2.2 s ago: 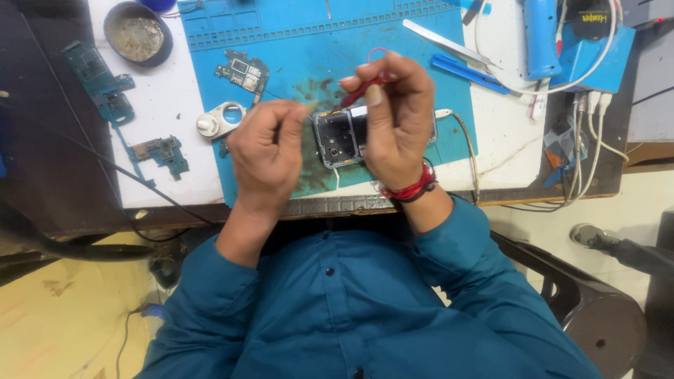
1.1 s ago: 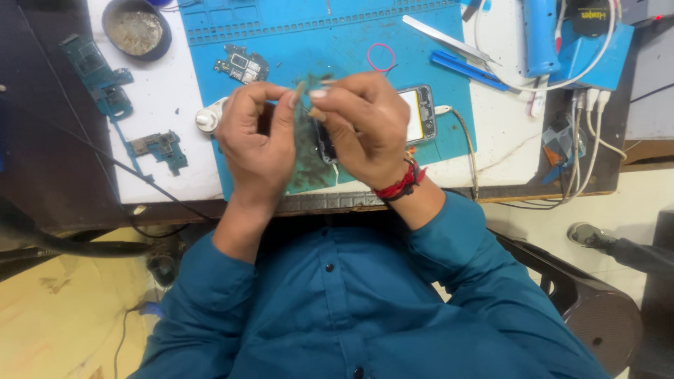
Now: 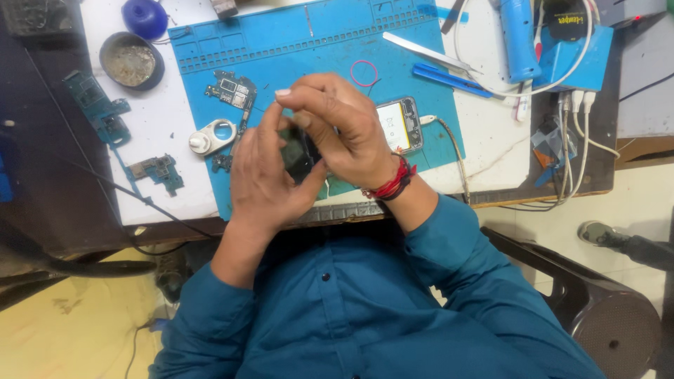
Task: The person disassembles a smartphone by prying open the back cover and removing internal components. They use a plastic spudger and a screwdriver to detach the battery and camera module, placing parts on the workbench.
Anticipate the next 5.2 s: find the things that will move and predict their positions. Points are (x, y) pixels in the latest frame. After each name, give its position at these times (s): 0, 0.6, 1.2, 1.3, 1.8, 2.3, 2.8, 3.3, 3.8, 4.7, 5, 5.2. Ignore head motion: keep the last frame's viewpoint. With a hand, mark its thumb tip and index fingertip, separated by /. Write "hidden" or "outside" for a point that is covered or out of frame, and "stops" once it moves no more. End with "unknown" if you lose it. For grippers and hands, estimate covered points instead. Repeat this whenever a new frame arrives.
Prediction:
red precision screwdriver: hidden (296, 110) (333, 99) (353, 102) (370, 121) (350, 138) (345, 132) (340, 126) (338, 125) (378, 114) (396, 131) (383, 149)
left hand: (323, 162)/(277, 98) (315, 149)/(279, 94) (308, 141)/(299, 121) (304, 137)/(302, 128) (310, 142)/(308, 133) (311, 140)/(308, 131) (300, 100)/(288, 50) (317, 149)/(308, 100) (318, 150)/(309, 102) (328, 157)/(324, 123) (327, 150)/(324, 142) (322, 147)/(322, 140)
right hand: (303, 111)/(281, 91) (302, 112)/(280, 88) (342, 100)/(358, 65) (364, 104)/(385, 71) (377, 124)/(396, 96) (344, 143)/(347, 131) (343, 134)/(334, 121) (349, 132)/(343, 113) (349, 130)/(340, 112) (383, 117)/(412, 84) (403, 136)/(434, 108) (387, 154)/(411, 129)

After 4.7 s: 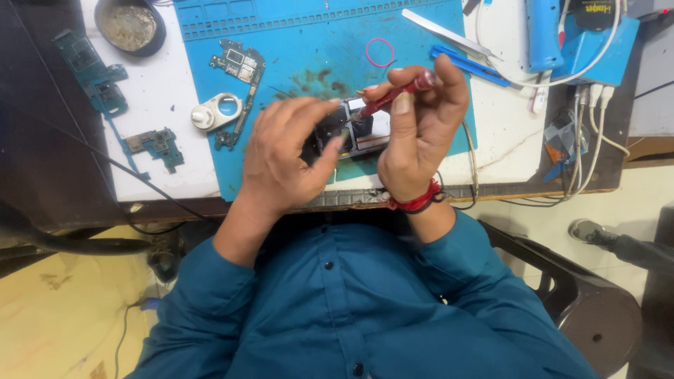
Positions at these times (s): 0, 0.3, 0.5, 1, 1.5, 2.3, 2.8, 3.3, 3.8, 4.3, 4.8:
red precision screwdriver: (392, 97) (409, 116) (394, 134) (370, 151) hidden hidden (374, 125) (402, 113) (382, 110) (350, 126) (354, 118)
opened smartphone: (374, 122) (376, 121) (376, 122) (376, 123) (376, 122) (385, 114) (389, 110) stops
left hand: (336, 140)/(334, 104) (334, 133)/(332, 125) (330, 129)/(330, 122) (328, 133)/(329, 122) (319, 86)/(315, 78) (347, 151)/(338, 78) (354, 150)/(341, 72) (359, 154)/(349, 89) (327, 110)/(329, 100) (327, 112)/(328, 99) (313, 78)/(319, 24)
right hand: (396, 101)/(430, 66) (415, 122)/(451, 94) (397, 140)/(426, 114) (361, 157)/(383, 155) (350, 168)/(347, 167) (360, 145)/(363, 132) (385, 133)/(383, 115) (410, 119)/(433, 94) (390, 119)/(415, 91) (351, 129)/(356, 117) (356, 118)/(352, 105)

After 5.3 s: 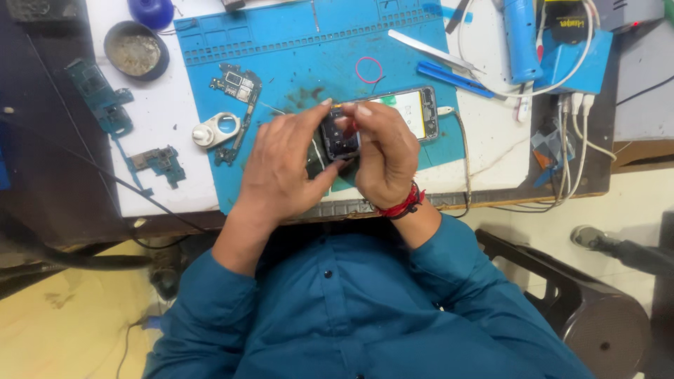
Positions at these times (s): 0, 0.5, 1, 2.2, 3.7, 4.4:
red precision screwdriver: (350, 125) (351, 122) (380, 114) hidden hidden (371, 100)
left hand: (337, 165)/(328, 103) (340, 166)/(328, 101) (326, 142)/(323, 133) (307, 123)/(292, 74) (326, 167)/(314, 89) (324, 142)/(322, 131)
right hand: (359, 130)/(356, 110) (361, 125)/(355, 105) (386, 119)/(413, 91) (327, 124)/(322, 108) (325, 132)/(319, 120) (380, 104)/(403, 70)

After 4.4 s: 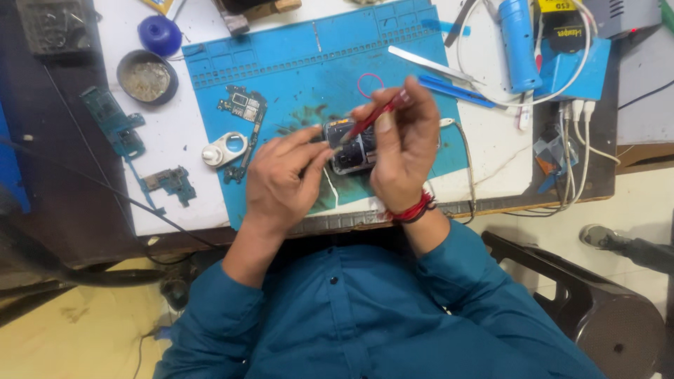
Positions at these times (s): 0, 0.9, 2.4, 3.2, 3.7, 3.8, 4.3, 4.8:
red precision screwdriver: (374, 115) hidden (339, 128) (345, 125) (365, 117) (374, 127) (372, 155) (345, 173)
left hand: (329, 155)/(326, 144) (346, 179)/(322, 106) (346, 179)/(319, 105) (347, 180)/(317, 106) (342, 168)/(331, 136) (333, 156)/(329, 144) stops
right hand: (383, 117)/(404, 85) (338, 142)/(341, 131) (344, 129)/(336, 111) (347, 125)/(340, 103) (375, 121)/(394, 92) (387, 131)/(411, 105) (375, 164)/(396, 140) (343, 177)/(341, 175)

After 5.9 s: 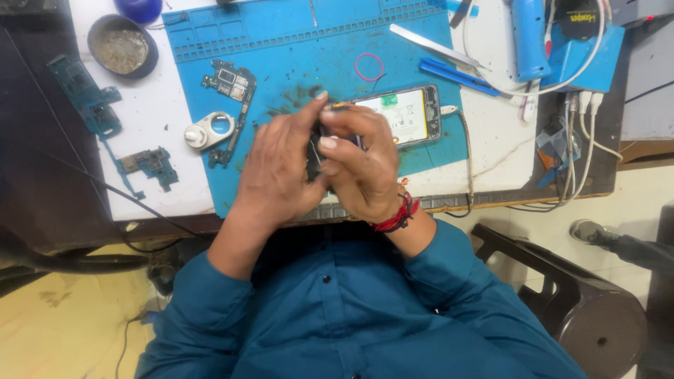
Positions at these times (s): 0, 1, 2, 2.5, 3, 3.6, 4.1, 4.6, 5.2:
red precision screwdriver: hidden (372, 126) (377, 139) (344, 155) hidden hidden hidden (350, 141) (406, 133)
left hand: (331, 167)/(323, 93) (338, 163)/(333, 121) (326, 144)/(323, 138) (327, 140)/(322, 135) (301, 127)/(309, 97) (338, 166)/(333, 114) (338, 164)/(334, 114) (339, 165)/(336, 115) (334, 147)/(332, 139)
right hand: (331, 153)/(325, 145) (384, 128)/(399, 105) (388, 142)/(407, 121) (344, 159)/(348, 152) (354, 152)/(352, 140) (350, 149)/(346, 139) (354, 150)/(351, 134) (362, 148)/(357, 130) (419, 139)/(446, 118)

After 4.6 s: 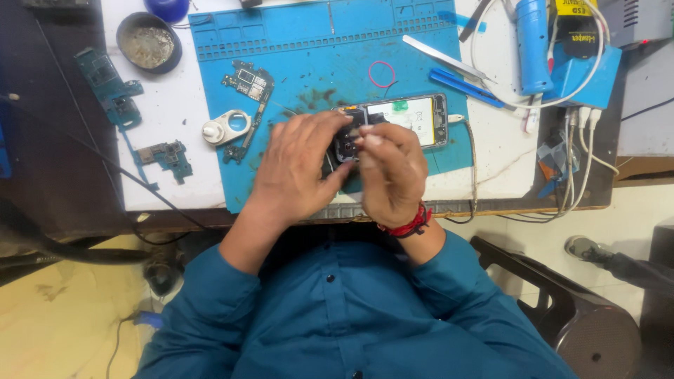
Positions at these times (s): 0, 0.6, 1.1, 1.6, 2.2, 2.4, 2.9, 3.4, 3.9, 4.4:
red precision screwdriver: (360, 143) (414, 139) (406, 134) (393, 136) (373, 129) (372, 130) (361, 129) (350, 128) (339, 127) hidden
left hand: (347, 168)/(347, 118) (343, 149)/(342, 142) (337, 144)/(342, 134) (322, 105)/(321, 95) (344, 171)/(332, 87) stops
right hand: (372, 151)/(369, 133) (426, 145)/(453, 125) (418, 141)/(445, 122) (402, 142)/(427, 126) (380, 136)/(403, 117) (377, 137)/(398, 118) (337, 141)/(340, 126) (343, 136)/(340, 121) (350, 133)/(347, 118) (353, 130)/(350, 114)

